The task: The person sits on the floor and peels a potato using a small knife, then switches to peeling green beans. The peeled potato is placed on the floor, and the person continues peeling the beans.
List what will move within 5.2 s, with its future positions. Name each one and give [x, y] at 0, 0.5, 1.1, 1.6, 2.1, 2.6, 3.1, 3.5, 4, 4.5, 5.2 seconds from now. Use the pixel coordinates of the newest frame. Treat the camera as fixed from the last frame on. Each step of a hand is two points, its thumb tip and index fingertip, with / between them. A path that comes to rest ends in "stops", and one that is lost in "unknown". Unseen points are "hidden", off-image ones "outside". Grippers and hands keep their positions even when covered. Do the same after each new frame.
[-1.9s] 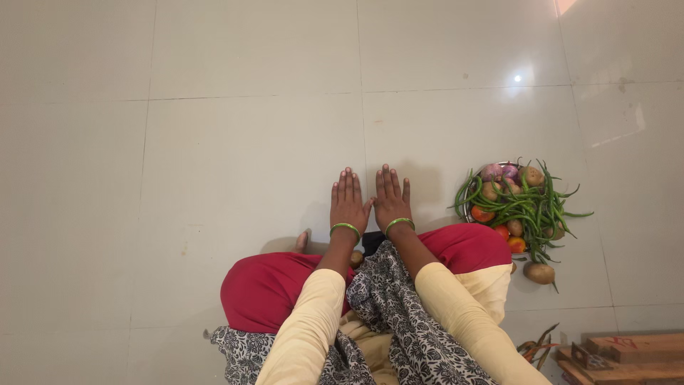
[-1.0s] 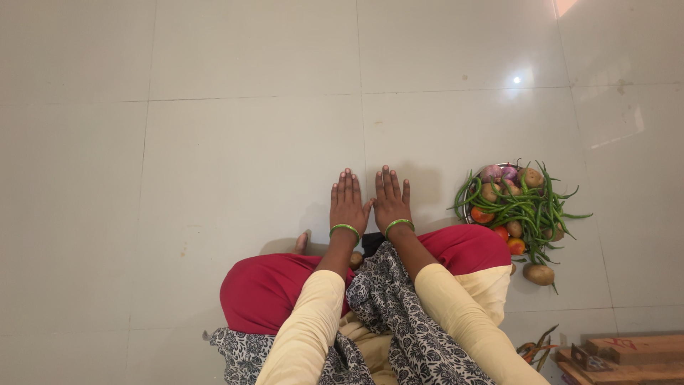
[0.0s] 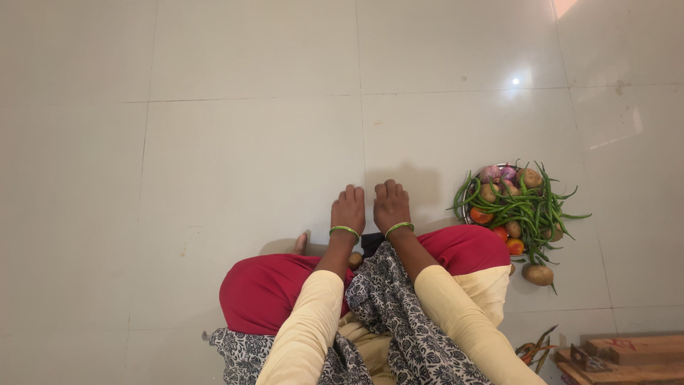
small brown potato: [355, 260] [355, 260] [356, 227] [357, 200] [313, 186] [336, 183] [343, 186] [344, 189] stops
small black cloth: [371, 244] [371, 244] [370, 221] [388, 197] [391, 200] [395, 203] [388, 195] [384, 196] stops
left hand: [359, 204]/[359, 193] [349, 223]/[349, 220] [359, 266]/[351, 256] [363, 209]/[356, 189] [327, 183]/[309, 180] [346, 186]/[328, 179] [348, 192]/[335, 177] [346, 189]/[338, 177] [346, 190]/[338, 180] [345, 193]/[337, 181] [351, 198]/[342, 180]
right hand: [377, 201]/[378, 189] [367, 246]/[371, 223] [377, 221]/[377, 209] [394, 195]/[392, 182] [357, 263]/[345, 262] [398, 204]/[400, 191] [397, 196]/[395, 186] [391, 199]/[387, 189] stops

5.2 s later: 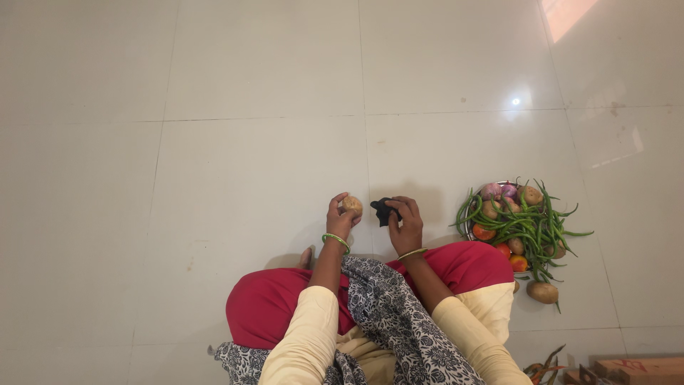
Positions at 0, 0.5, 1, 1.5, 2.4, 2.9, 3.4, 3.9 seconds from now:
small brown potato: [352, 206] [354, 207] [360, 211] [366, 215] [365, 204] [373, 215] [371, 210] [369, 211]
small black cloth: [384, 211] [382, 212] [371, 215] [380, 213] [397, 206] [385, 210] [385, 212] [385, 215]
left hand: [355, 212]/[346, 194] [356, 211]/[349, 194] [368, 217]/[366, 201] [366, 215]/[367, 202] [365, 204]/[360, 191] [370, 211]/[369, 205] [371, 216]/[372, 203] [366, 212]/[368, 202]
right hand: [393, 212]/[388, 202] [392, 212]/[387, 203] [379, 216]/[373, 204] [384, 215]/[382, 203] [402, 203]/[401, 193] [389, 210]/[384, 200] stops

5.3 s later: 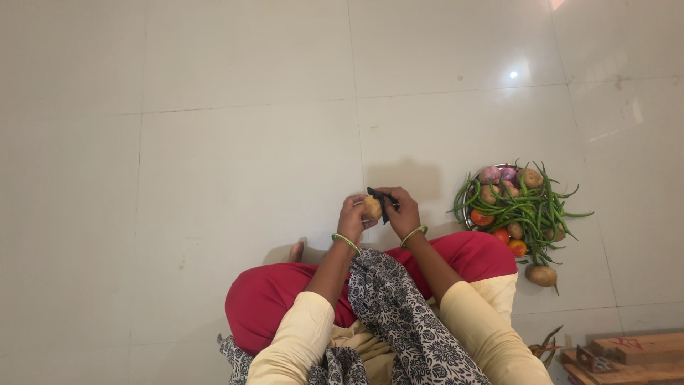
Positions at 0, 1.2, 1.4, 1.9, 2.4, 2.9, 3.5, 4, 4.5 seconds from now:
small brown potato: [371, 207] [359, 201] [357, 199] [367, 203] [356, 195] [370, 204] [360, 197] [361, 198] [352, 201]
left hand: [365, 205]/[366, 198] [354, 201]/[355, 192] [359, 203]/[357, 191] [363, 205]/[361, 196] [360, 197]/[353, 188] [369, 208]/[372, 196] [357, 203]/[358, 189] [354, 203]/[359, 188] [359, 195]/[358, 194]
right hand: [386, 201]/[378, 189] [381, 206]/[374, 193] [380, 208]/[371, 195] [384, 204]/[376, 191] [378, 206]/[372, 195] [385, 199]/[381, 189] [380, 203]/[375, 193] [391, 196]/[388, 182] [396, 186]/[393, 179]

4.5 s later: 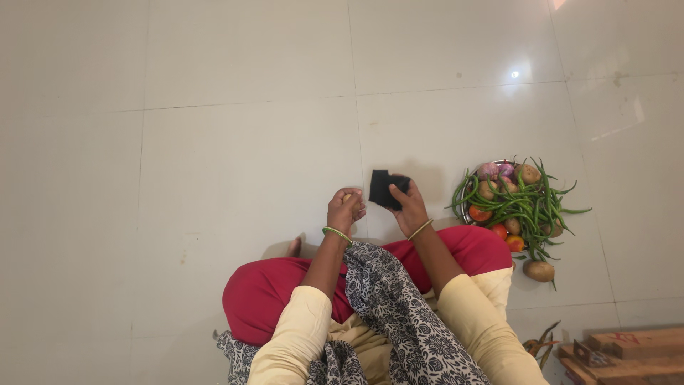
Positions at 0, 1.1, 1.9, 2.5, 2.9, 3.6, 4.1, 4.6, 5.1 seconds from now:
small brown potato: [352, 200] hidden [364, 201] [372, 206] [372, 203] [371, 199] [378, 200] stops
small black cloth: [386, 189] [364, 197] [381, 201] [381, 199] [373, 196] [396, 192] [384, 189] [371, 194] [382, 190]
left hand: [358, 193]/[357, 192] [361, 195]/[362, 198] [362, 200]/[362, 193] [376, 207]/[375, 197] [373, 202]/[373, 198] [370, 200]/[370, 193] [378, 202]/[380, 198] [370, 202]/[372, 197] [378, 207]/[381, 199]
right hand: [395, 184]/[393, 177] [374, 200]/[375, 185] [390, 196]/[395, 181] [392, 188]/[379, 187] [375, 196]/[373, 187] [415, 180]/[398, 180] [390, 187]/[384, 181] [375, 196]/[371, 188] [390, 189]/[376, 186]

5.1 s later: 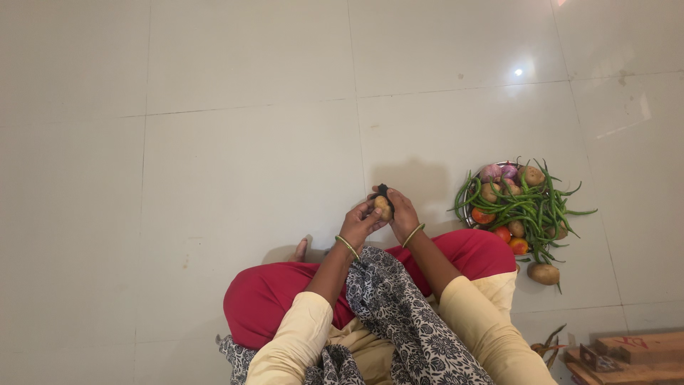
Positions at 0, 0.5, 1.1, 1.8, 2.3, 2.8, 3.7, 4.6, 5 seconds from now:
right hand: [391, 191]/[377, 188] [377, 199]/[372, 194] [385, 193]/[374, 193] [390, 192]/[376, 197] [374, 202]/[368, 198] [389, 191]/[374, 198] [380, 193]/[371, 199] [383, 193]/[376, 185] [393, 188]/[374, 189]

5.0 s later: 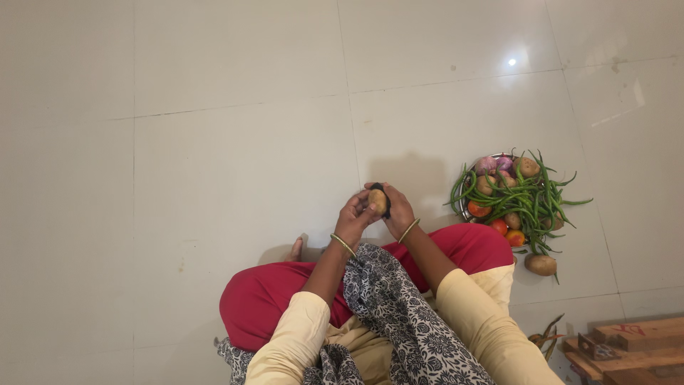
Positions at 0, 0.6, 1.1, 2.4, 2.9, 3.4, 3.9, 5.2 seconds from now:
small brown potato: [376, 201] [363, 194] [376, 201] [365, 198] [363, 197] [353, 192] [368, 201] [352, 194]
small black cloth: [383, 195] [369, 191] [382, 192] [377, 198] stops
left hand: [374, 205]/[373, 192] [364, 198]/[359, 188] [373, 204]/[373, 190] [364, 201]/[356, 189] [367, 202]/[361, 190] [357, 195]/[348, 185] [370, 205]/[363, 191] [358, 195]/[346, 187]
right hand: [388, 186]/[369, 188] [372, 196]/[368, 181] [388, 185]/[378, 183] [376, 192]/[369, 187] [373, 198]/[370, 191] [370, 200]/[368, 193] [375, 193]/[371, 189] [368, 201]/[368, 197]

